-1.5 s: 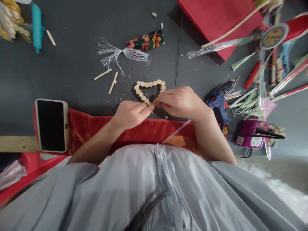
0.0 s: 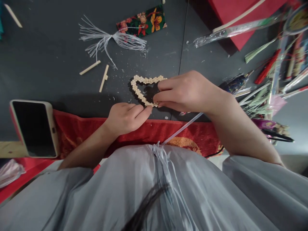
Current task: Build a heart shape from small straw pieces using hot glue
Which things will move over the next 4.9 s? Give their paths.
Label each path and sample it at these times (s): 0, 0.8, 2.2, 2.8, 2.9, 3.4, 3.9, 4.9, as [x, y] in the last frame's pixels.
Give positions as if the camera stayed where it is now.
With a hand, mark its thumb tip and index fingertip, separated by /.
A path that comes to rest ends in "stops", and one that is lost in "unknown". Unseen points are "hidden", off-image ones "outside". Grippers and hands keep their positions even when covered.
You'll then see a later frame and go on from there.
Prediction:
left hand: [146, 108]/[147, 111] [148, 109]/[148, 109] [148, 106]/[145, 101] [149, 106]/[146, 102] [149, 106]/[146, 102] [150, 107]/[146, 103] [149, 107]/[147, 102] [129, 99]/[137, 95]
right hand: [158, 100]/[160, 104] [158, 99]/[161, 105] [150, 104]/[160, 104] [153, 99]/[155, 101] [153, 99]/[155, 101] [153, 101]/[156, 101] [153, 100]/[155, 102] [174, 100]/[165, 101]

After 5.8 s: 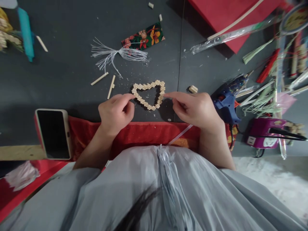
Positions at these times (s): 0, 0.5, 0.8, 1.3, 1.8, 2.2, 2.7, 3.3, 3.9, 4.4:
left hand: [126, 101]/[134, 97] [124, 100]/[130, 92] [124, 99]/[130, 91] [125, 99]/[131, 88] [126, 100]/[131, 87] [126, 100]/[131, 90] [126, 100]/[131, 92] [127, 101]/[133, 95] [126, 103]/[133, 96] [125, 101]/[129, 92]
right hand: [177, 102]/[164, 96] [175, 100]/[163, 90] [174, 99]/[164, 88] [173, 99]/[165, 86] [169, 100]/[160, 84] [169, 99]/[162, 84] [174, 98]/[165, 86] [173, 100]/[164, 90] [175, 100]/[165, 90] [172, 98]/[166, 83]

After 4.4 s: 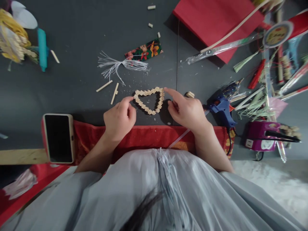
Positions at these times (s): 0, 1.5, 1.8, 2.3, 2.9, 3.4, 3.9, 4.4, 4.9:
left hand: [127, 106]/[131, 98] [130, 105]/[134, 92] [130, 106]/[134, 92] [128, 106]/[132, 97] [128, 106]/[133, 98] [129, 107]/[135, 100] [130, 108]/[137, 103] [132, 109]/[139, 105] [134, 110]/[141, 106]
right hand: [171, 103]/[166, 89] [169, 103]/[163, 89] [167, 103]/[160, 89] [172, 102]/[165, 89] [172, 103]/[164, 93] [172, 104]/[164, 97] [173, 106]/[163, 100] [172, 107]/[162, 102] [172, 107]/[161, 104]

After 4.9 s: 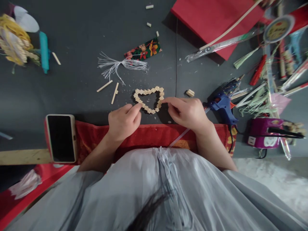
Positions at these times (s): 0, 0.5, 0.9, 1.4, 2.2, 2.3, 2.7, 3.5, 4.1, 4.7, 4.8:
blue hot glue gun: [223, 101] [223, 101] [223, 101] [223, 101] [223, 101] [223, 101] [229, 102] [237, 100] [240, 128] [201, 123] [200, 121]
left hand: [134, 109]/[141, 105] [135, 110]/[143, 107] [137, 111]/[143, 108] [138, 112]/[146, 109] [148, 116]/[151, 108] [148, 115]/[151, 108] [147, 114]/[150, 107] stops
right hand: [172, 106]/[161, 102] [172, 107]/[160, 104] [171, 108]/[159, 105] [170, 110]/[158, 107] [175, 109]/[172, 110] [183, 110]/[183, 113] [218, 110]/[225, 103] [222, 109]/[228, 102] [210, 121]/[209, 127] [184, 121]/[189, 131] [183, 120]/[188, 130]

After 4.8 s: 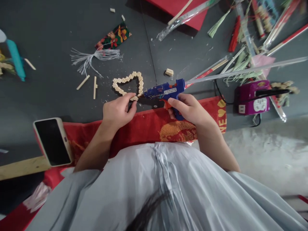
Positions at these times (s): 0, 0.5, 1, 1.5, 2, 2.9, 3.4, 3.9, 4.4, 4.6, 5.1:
blue hot glue gun: [169, 92] [169, 90] [169, 89] [169, 89] [169, 90] [185, 86] [210, 67] [200, 66] stops
right hand: [163, 100]/[172, 110] [163, 99]/[173, 109] [162, 99]/[172, 109] [163, 99]/[172, 110] [164, 100]/[174, 111] [178, 99]/[187, 110] [208, 85]/[214, 62] [162, 89]/[158, 82] [141, 90]/[142, 92] [141, 91]/[143, 92] [138, 92]/[143, 93]

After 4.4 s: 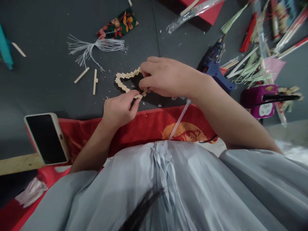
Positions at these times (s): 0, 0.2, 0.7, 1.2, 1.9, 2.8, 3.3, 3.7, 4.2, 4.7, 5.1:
right hand: [145, 87]/[146, 89] [145, 88]/[147, 89] [143, 89]/[147, 91] [142, 86]/[146, 87] [144, 88]/[147, 86] [145, 91]/[141, 84] [143, 90]/[142, 84] [142, 90]/[140, 87] [140, 89]/[140, 87] [140, 89]/[140, 88] [148, 92]/[141, 91]

